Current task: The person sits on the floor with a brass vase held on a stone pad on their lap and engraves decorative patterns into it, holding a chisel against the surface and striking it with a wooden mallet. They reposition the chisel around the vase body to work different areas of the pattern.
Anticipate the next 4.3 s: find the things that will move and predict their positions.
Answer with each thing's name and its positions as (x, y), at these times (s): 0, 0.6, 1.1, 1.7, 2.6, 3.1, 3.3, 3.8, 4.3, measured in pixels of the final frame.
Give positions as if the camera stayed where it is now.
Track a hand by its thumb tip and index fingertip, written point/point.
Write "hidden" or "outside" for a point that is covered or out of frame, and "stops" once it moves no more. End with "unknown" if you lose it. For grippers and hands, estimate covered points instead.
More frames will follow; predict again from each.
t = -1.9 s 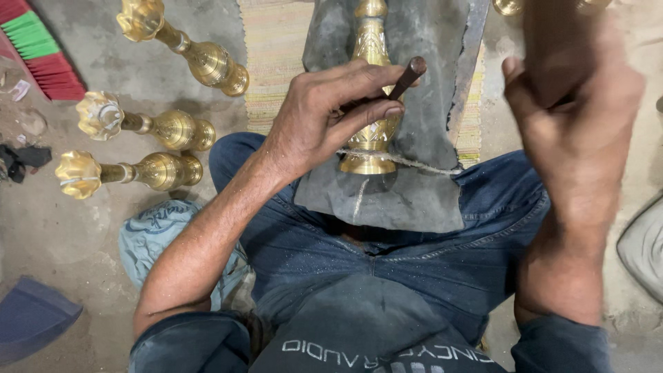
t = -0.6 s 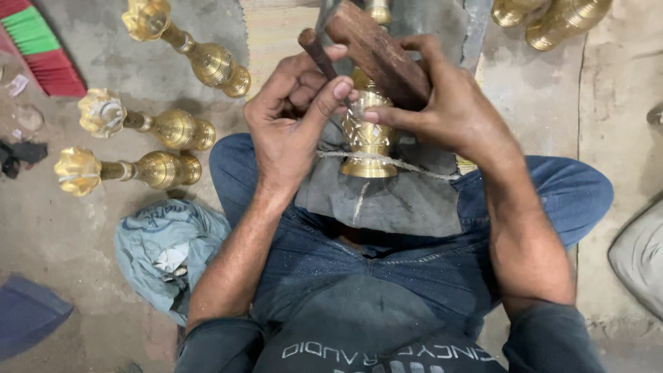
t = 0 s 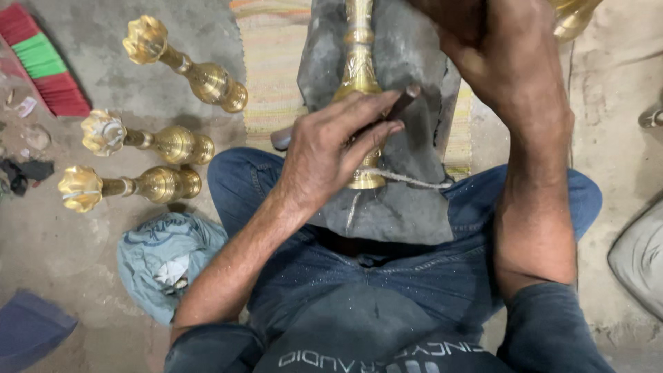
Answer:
dark metal chisel: (395, 111) (393, 109) (387, 112) (390, 108) (382, 121) (383, 108) stops
wooden block mallet: (464, 16) (494, 36) (449, 51) (488, 43) (434, 70) (447, 56) (448, 58) (482, 53) (472, 50)
left hand: (393, 133)/(392, 102) (392, 131)/(393, 98) (392, 131)/(388, 102) (391, 131)/(391, 97) (385, 136)/(381, 102) (383, 133)/(381, 102) (384, 131)/(378, 96) (381, 137)/(375, 103) (381, 130)/(377, 93)
right hand: (448, 38)/(465, 6) (468, 45)/(484, 22) (457, 47)/(469, 22) (467, 58)/(485, 23) (445, 70)/(468, 60) (457, 63)/(472, 36) (467, 72)/(474, 49) (476, 81)/(482, 61) (468, 72)/(478, 41)

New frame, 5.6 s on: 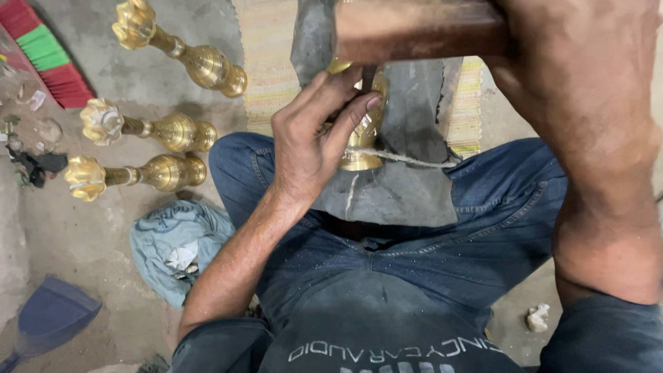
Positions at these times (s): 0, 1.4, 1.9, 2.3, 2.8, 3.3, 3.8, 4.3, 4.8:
dark metal chisel: (368, 83) (360, 87) (356, 85) (355, 89) (350, 88) (350, 92) (352, 93) (348, 90) (349, 99)
wooden block mallet: (456, 28) (450, 30) (446, 29) (432, 34) (444, 17) (422, 37) (435, 26) (423, 28) (422, 41)
left hand: (374, 103)/(364, 73) (368, 105)/(355, 81) (367, 103)/(352, 74) (366, 107)/(349, 82) (362, 103)/(347, 72) (364, 107)/(351, 86) (363, 113)/(345, 84) stops
right hand: (485, 33)/(494, 1) (478, 31)/(491, 11) (469, 23)/(482, 8) (468, 36)/(483, 25) (454, 34)/(478, 15) (456, 50)/(478, 28) (468, 41)/(474, 16) (465, 37)/(483, 24) (471, 32)/(486, 24)

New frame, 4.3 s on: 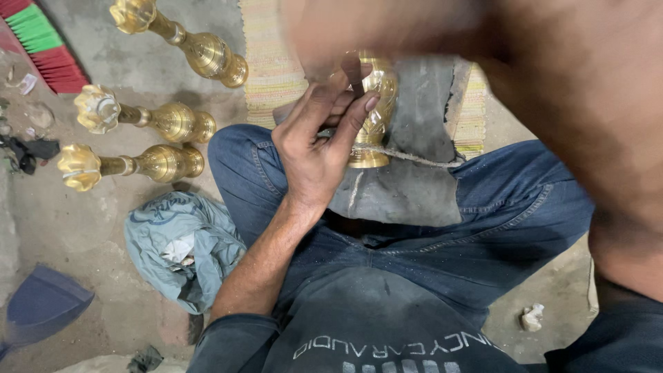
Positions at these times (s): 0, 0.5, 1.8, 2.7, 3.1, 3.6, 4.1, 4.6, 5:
dark metal chisel: (356, 85) (357, 95) (353, 92) (352, 95) (353, 98) (350, 99) (353, 103) (348, 98) hidden
wooden block mallet: (440, 23) (437, 36) (437, 32) (425, 36) (424, 28) (425, 39) (419, 43) (428, 18) (408, 53)
left hand: (368, 104)/(349, 81) (369, 107)/(352, 82) (364, 106)/(343, 76) (365, 106)/(347, 82) (366, 111)/(346, 89) (363, 106)/(348, 87) (366, 114)/(348, 100) (364, 111)/(346, 83) (358, 114)/(345, 101)
right hand: (483, 35)/(503, 22) (488, 29)/(504, 21) (472, 42)/(487, 21) (462, 31)/(477, 18) (459, 34)/(475, 9) (471, 37)/(479, 27) (467, 38)/(484, 17) (469, 51)/(481, 25) (456, 51)/(456, 20)

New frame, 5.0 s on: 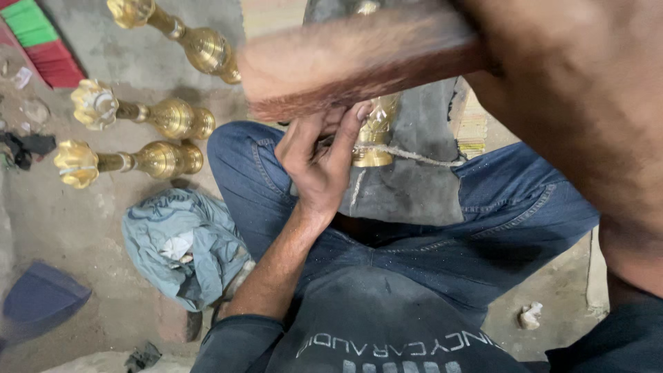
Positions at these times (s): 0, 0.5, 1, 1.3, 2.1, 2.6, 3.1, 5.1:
dark metal chisel: hidden hidden hidden (378, 88) hidden hidden hidden (342, 111)
wooden block mallet: (414, 50) (425, 53) (455, 53) (473, 12) (457, 52) (460, 46) (388, 46) (371, 43)
left hand: (360, 112)/(348, 99) (364, 113)/(348, 103) (362, 112)/(346, 109) (382, 115)/(372, 99) (376, 131)/(376, 97) (365, 128)/(367, 103) (352, 118)/(347, 110) (362, 118)/(351, 123)
right hand: (464, 49)/(465, 17) (479, 50)/(474, 35) (472, 40)/(477, 16) (482, 23)/(492, 2) (462, 23)/outside (470, 30)/(482, 12) (441, 38)/(439, 17) (420, 31)/(414, 8)

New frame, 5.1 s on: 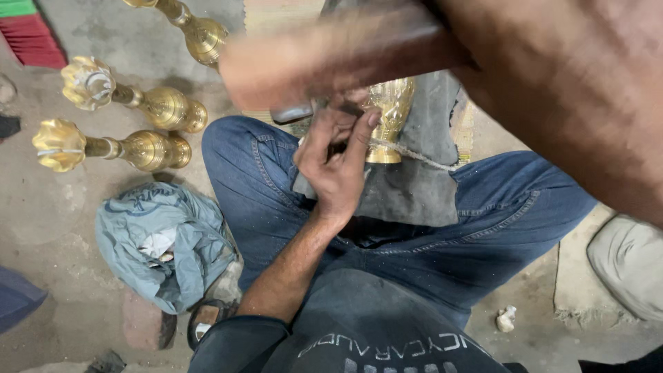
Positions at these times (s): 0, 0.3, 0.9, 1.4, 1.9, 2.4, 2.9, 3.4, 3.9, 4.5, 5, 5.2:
dark metal chisel: (350, 110) hidden hidden hidden hidden hidden hidden hidden hidden hidden (314, 97) (335, 94)
wooden block mallet: (394, 44) (410, 64) (408, 66) (418, 65) (401, 77) (398, 70) (407, 87) (419, 78) (439, 52) (433, 56) (412, 52) (393, 39)
engraved brass vase: (392, 91) (392, 91) (392, 91) (392, 91) (392, 91) (392, 91) (392, 91) (392, 91) (392, 91) (392, 91) (377, 72) (379, 71)
left hand: (369, 118)/(358, 123) (369, 120)/(357, 122) (363, 126)/(354, 124) (367, 125)/(349, 119) (364, 128)/(353, 129) (370, 127)/(352, 135) (367, 136)/(357, 142) (360, 133)/(349, 118) (377, 119)/(369, 98) (374, 121)/(367, 104) (328, 103)/(318, 73) (348, 106)/(341, 74)
right hand: (441, 37)/(438, 15) (473, 34)/(449, 6) (489, 45)/(471, 20) (484, 36)/(454, 5) (449, 60)/(446, 17) (462, 49)/(440, 16) (452, 78)/(451, 43) (459, 71)/(466, 47) (499, 45)/(484, 24) (471, 61)/(480, 23) (391, 105)/(419, 28) (357, 94)/outside

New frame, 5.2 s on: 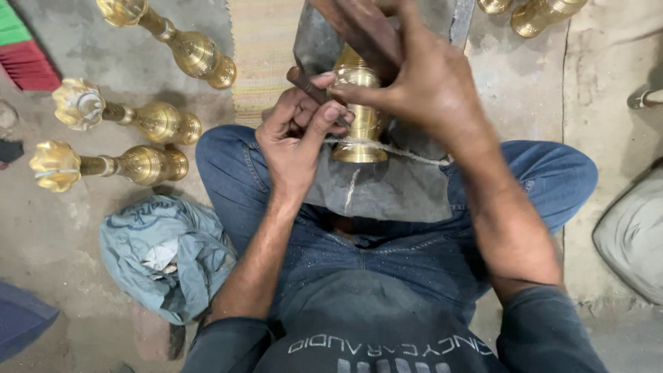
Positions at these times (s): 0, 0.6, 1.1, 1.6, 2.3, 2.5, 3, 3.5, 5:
dark metal chisel: (320, 96) (387, 98) (391, 99) (392, 113) (389, 101) (391, 106) (395, 120) (396, 115) (374, 98)
wooden block mallet: (373, 37) (451, 63) (537, 88) (498, 109) (561, 91) (543, 93) (503, 123) (548, 112) (508, 55)
left hand: (334, 107)/(325, 76) (377, 118)/(390, 85) (385, 119)/(400, 85) (383, 128)/(404, 97) (378, 120)/(392, 84) (383, 124)/(399, 90) (378, 130)/(403, 104) (382, 130)/(401, 100) (370, 117)/(373, 83)
right hand: (342, 94)/outside (459, 87)/(479, 54) (507, 108)/(540, 72) (513, 98)/(528, 104) (521, 111)/(592, 91) (518, 93)/(558, 82) (515, 105)/(558, 101) (523, 111)/(567, 107) (505, 94)/(512, 58)

